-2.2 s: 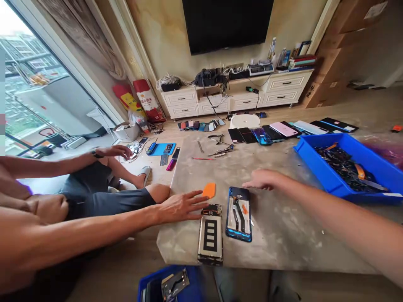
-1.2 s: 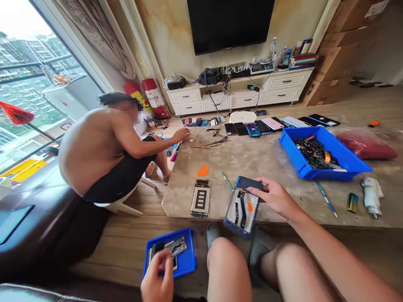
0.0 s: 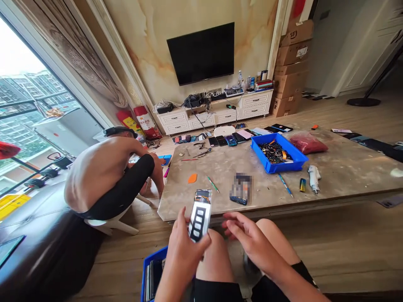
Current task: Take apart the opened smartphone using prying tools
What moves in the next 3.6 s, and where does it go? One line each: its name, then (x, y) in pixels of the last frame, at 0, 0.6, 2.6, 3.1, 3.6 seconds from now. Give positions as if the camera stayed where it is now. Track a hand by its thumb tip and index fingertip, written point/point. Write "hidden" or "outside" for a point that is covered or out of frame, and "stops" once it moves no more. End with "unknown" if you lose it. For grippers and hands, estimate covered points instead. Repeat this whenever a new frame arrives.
opened phone with black ladder-pattern plate: (200, 218) (237, 294) hidden (206, 204) (201, 197)
opened phone chassis with flex cables: (241, 189) (241, 189) (241, 189) (241, 186) (247, 194)
blue phone mid-frame: (241, 189) (241, 189) (241, 189) (241, 185) (247, 193)
left hand: (204, 229)/(185, 207) (221, 268)/(218, 250) unknown
right hand: (227, 220)/(222, 218) (249, 267)/(241, 263) (317, 177)/(314, 175) (244, 189)/(249, 190) (254, 204)/(257, 212)

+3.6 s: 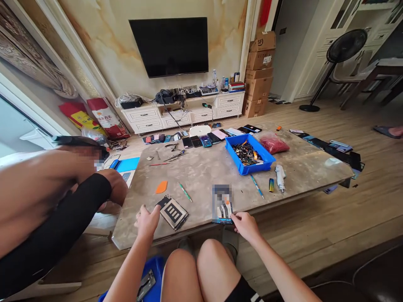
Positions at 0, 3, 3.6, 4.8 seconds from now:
opened phone chassis with flex cables: (222, 205) hidden (213, 205) (213, 205)
blue phone mid-frame: (222, 205) (243, 228) (182, 226) (167, 216)
right hand: (229, 214)/(232, 222) (259, 238)/(247, 231) (198, 222)/(197, 224) (183, 212)/(184, 212)

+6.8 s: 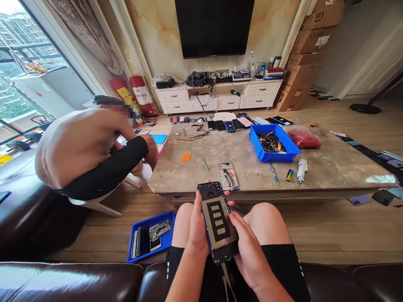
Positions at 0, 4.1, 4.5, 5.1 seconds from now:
opened phone with black ladder-pattern plate: (218, 222) (194, 181) stops
opened phone chassis with flex cables: (229, 176) (221, 216) (222, 230) (190, 210)
blue phone mid-frame: (218, 222) (194, 179) stops
blue prying tool: (275, 174) (281, 176) (325, 227) (269, 262)
black flex cable: (230, 178) (225, 221) (228, 240) (195, 209)
small blue circuit board: hidden (233, 255) (221, 249) (207, 241)
left hand: (199, 189)/(212, 182) (203, 198)/(238, 199) (201, 215)/(236, 216) (164, 199)/(195, 187)
right hand: (229, 212)/(223, 208) (272, 170)/(278, 180) (296, 216)/(290, 205) (248, 255)/(241, 243)

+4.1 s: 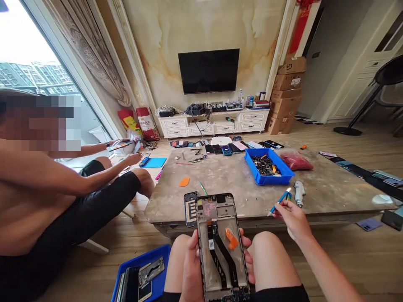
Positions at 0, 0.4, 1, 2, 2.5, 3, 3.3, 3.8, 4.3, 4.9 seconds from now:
opened phone chassis with flex cables: (222, 249) (224, 269) (186, 248) (202, 265) (197, 255) (205, 273) (198, 255) (191, 274) (199, 273) (206, 271)
blue prying tool: (280, 201) (313, 260) outside (235, 268) (272, 245) (307, 184) (290, 267) outside outside outside
black flex cable: (227, 254) (229, 280) (191, 246) (209, 263) (250, 232) hidden hidden hidden hidden hidden
small blue circuit board: (234, 296) (223, 289) (207, 279) hidden hidden outside (220, 290) outside (225, 301) (231, 300)
left hand: (203, 228)/(237, 228) (201, 248)/(235, 248) (164, 230)/(195, 216) (187, 247)/(212, 239) (194, 245)/(204, 241) (192, 249)/(212, 238) (181, 239)/(208, 226) (171, 254)/(202, 235) (181, 252)/(209, 235) (188, 251)/(211, 235)
right hand: (271, 195)/(278, 205) (287, 245)/(281, 233) (250, 295)/(242, 279) (216, 271)/(213, 267) (251, 257)/(250, 256) (293, 175)/(292, 186) (278, 258)/(268, 263) outside outside outside

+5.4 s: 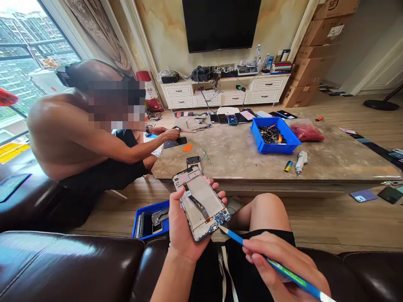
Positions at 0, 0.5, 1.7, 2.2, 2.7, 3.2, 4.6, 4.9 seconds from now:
opened phone chassis with flex cables: (201, 202) (191, 203) (156, 182) (153, 189) (159, 191) (158, 195) (181, 190) (177, 187)
blue prying tool: (274, 264) (247, 172) (223, 163) stops
green prying tool: (207, 156) (207, 156) (195, 170) (176, 216) (179, 223) (185, 253) (226, 199) (211, 200)
small blue circuit board: (220, 220) (207, 214) (170, 190) (169, 198) (175, 200) (178, 209) (200, 200) (199, 202)
left hand: (188, 186)/(209, 178) (183, 188)/(197, 180) (146, 171)/(163, 162) (142, 176)/(160, 165) (148, 177)/(166, 167) (153, 182)/(166, 173) (167, 178)/(187, 169) (160, 180)/(183, 166)
right hand: (255, 251)/(247, 247) (242, 178)/(245, 192) (201, 173)/(197, 170) (198, 240)/(182, 237) (203, 246)/(186, 243) (194, 249)/(185, 245) (204, 209)/(202, 194) (197, 212)/(195, 199)

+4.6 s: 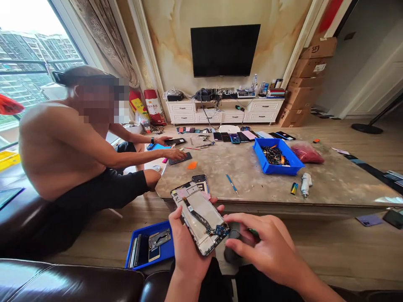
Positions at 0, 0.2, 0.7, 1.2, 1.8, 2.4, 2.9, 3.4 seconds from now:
opened phone chassis with flex cables: (200, 217) (196, 214) (200, 216) (203, 216) (215, 231) (220, 238) (180, 220) (204, 210)
green prying tool: (253, 232) (234, 231) (254, 235) (322, 166) (248, 195) (251, 196) (315, 162) (287, 175)
small blue circuit board: (221, 230) (220, 232) (233, 220) (295, 155) hidden hidden hidden hidden
left hand: (187, 205)/(205, 195) (179, 206)/(202, 191) (185, 205)/(208, 193) (190, 205)/(209, 193) (203, 222)/(226, 219) (208, 229)/(224, 215) (165, 215)/(179, 199) (191, 202)/(209, 191)
right hand: (228, 242)/(223, 224) (218, 244)/(216, 229) (233, 225)/(229, 225) (293, 157)/(289, 158) (227, 200)/(227, 202) (236, 204)/(238, 213) (296, 147)/(294, 153) (283, 163)/(275, 175)

